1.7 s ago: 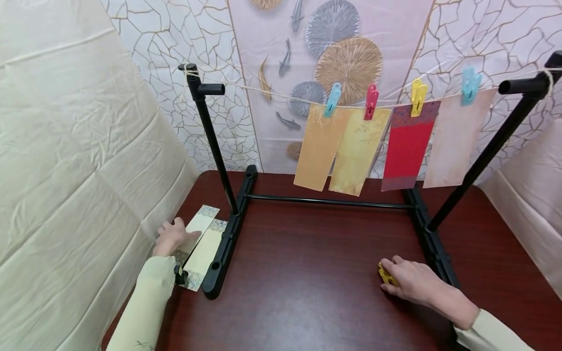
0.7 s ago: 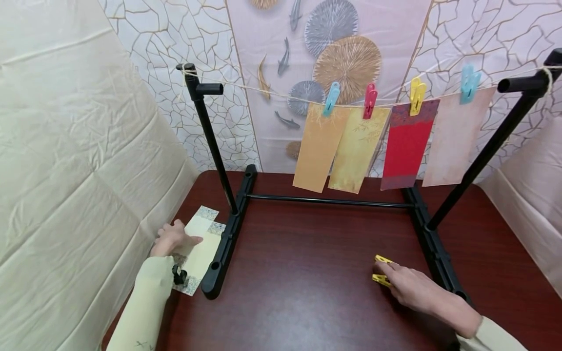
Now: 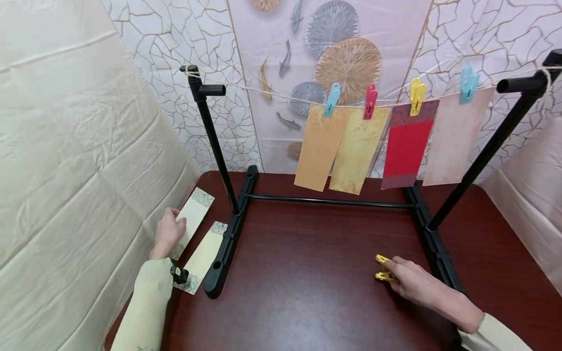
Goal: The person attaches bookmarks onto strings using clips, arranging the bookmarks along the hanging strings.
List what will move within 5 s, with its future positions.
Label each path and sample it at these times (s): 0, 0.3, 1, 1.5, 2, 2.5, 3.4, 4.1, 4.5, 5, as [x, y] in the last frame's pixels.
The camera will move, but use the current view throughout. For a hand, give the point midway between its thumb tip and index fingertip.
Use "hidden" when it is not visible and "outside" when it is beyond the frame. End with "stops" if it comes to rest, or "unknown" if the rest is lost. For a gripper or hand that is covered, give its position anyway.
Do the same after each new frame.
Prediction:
white bookmark with patterned ends: [190, 218] [185, 210] [190, 191] [192, 187] [194, 182] [212, 177] [242, 162] [271, 143] [278, 144] [283, 144]
yellow clothespin: [385, 260] [382, 259] [388, 252] [391, 241] [394, 223] [400, 206] [397, 180] [366, 148] [355, 129] [341, 101]
yellow clothespin: [384, 277] [381, 271] [387, 263] stops
left hand: [187, 214] [182, 206] [185, 191] [187, 186] [190, 183] [206, 178] [236, 163] [264, 146] [271, 146] [275, 147]
right hand: [389, 277] [387, 271] [390, 253] [390, 244] [397, 229] [401, 211] [398, 187] [367, 154] [355, 135] [341, 106]

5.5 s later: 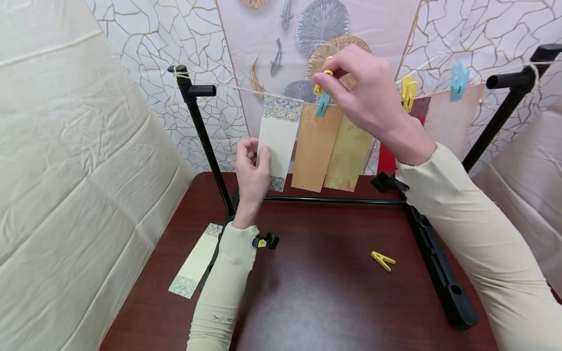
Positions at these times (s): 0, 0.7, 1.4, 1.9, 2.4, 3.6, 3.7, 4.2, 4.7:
yellow clothespin: [323, 80] [291, 84] [284, 94] [282, 98] [280, 102] [282, 96] stops
left hand: [269, 146] [270, 148] [271, 148] [270, 148] [268, 151] [236, 171] [233, 173] [209, 184] [205, 196]
right hand: [324, 80] [293, 79] [287, 89] [284, 92] [286, 91] [329, 128] [333, 137] [347, 169] [355, 193]

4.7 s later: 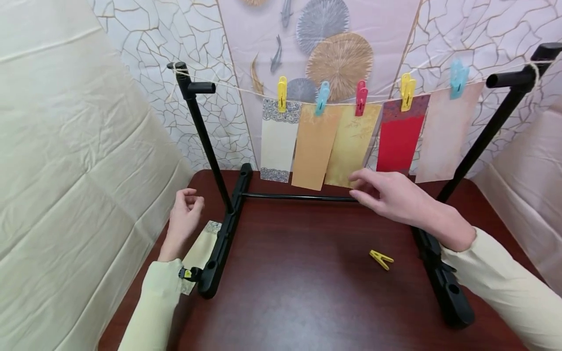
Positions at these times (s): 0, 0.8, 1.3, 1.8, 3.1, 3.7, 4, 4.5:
cream bookmark with patterned ends: [199, 253] [199, 253] [199, 253] [199, 256] [201, 252] [200, 246] [199, 244] [195, 240]
yellow clothespin: [380, 259] [380, 259] [380, 259] [380, 259] [380, 257] [381, 252] [381, 246] [377, 240]
left hand: [204, 193] [205, 212] [207, 222] [211, 235] [209, 238] [208, 235] [207, 230] [204, 228]
right hand: [354, 192] [368, 220] [371, 234] [372, 241] [383, 260] [385, 252] [383, 246] [378, 240]

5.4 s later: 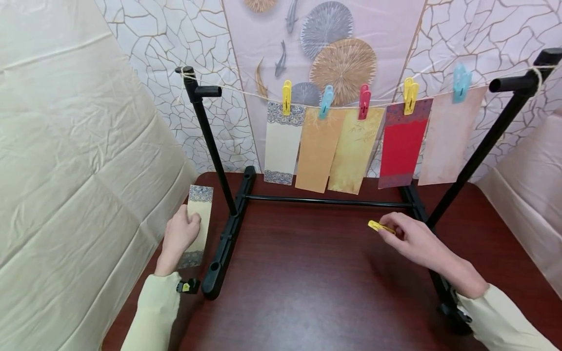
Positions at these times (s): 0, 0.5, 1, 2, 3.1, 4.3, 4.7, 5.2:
cream bookmark with patterned ends: [198, 227] [196, 211] [200, 200] [228, 176] [241, 154] [245, 140] stops
yellow clothespin: [381, 228] [375, 217] [372, 203] [356, 181] [339, 134] [274, 97] [263, 82] [254, 81]
left hand: [199, 213] [194, 205] [200, 195] [229, 171] [241, 148] [244, 135] stops
right hand: [382, 229] [378, 221] [378, 207] [363, 188] [351, 142] [283, 90] [264, 79] [258, 75]

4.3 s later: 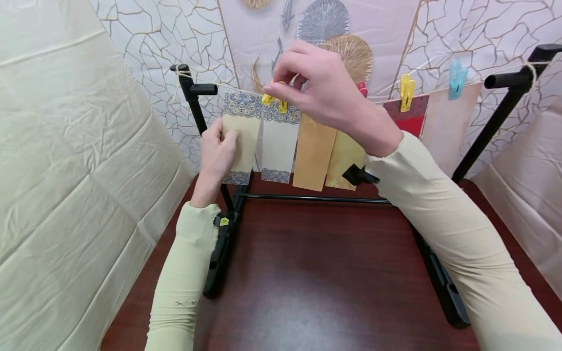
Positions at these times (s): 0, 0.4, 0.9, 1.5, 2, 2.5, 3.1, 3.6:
yellow clothespin: [270, 96] [259, 80] [250, 79] [249, 89] stops
left hand: [240, 134] [240, 133] [240, 132] [240, 132] [238, 134] [232, 135] [226, 147] [225, 157]
right hand: [279, 88] [261, 77] [254, 73] [251, 85] [250, 82] [272, 81] [314, 108] [349, 145]

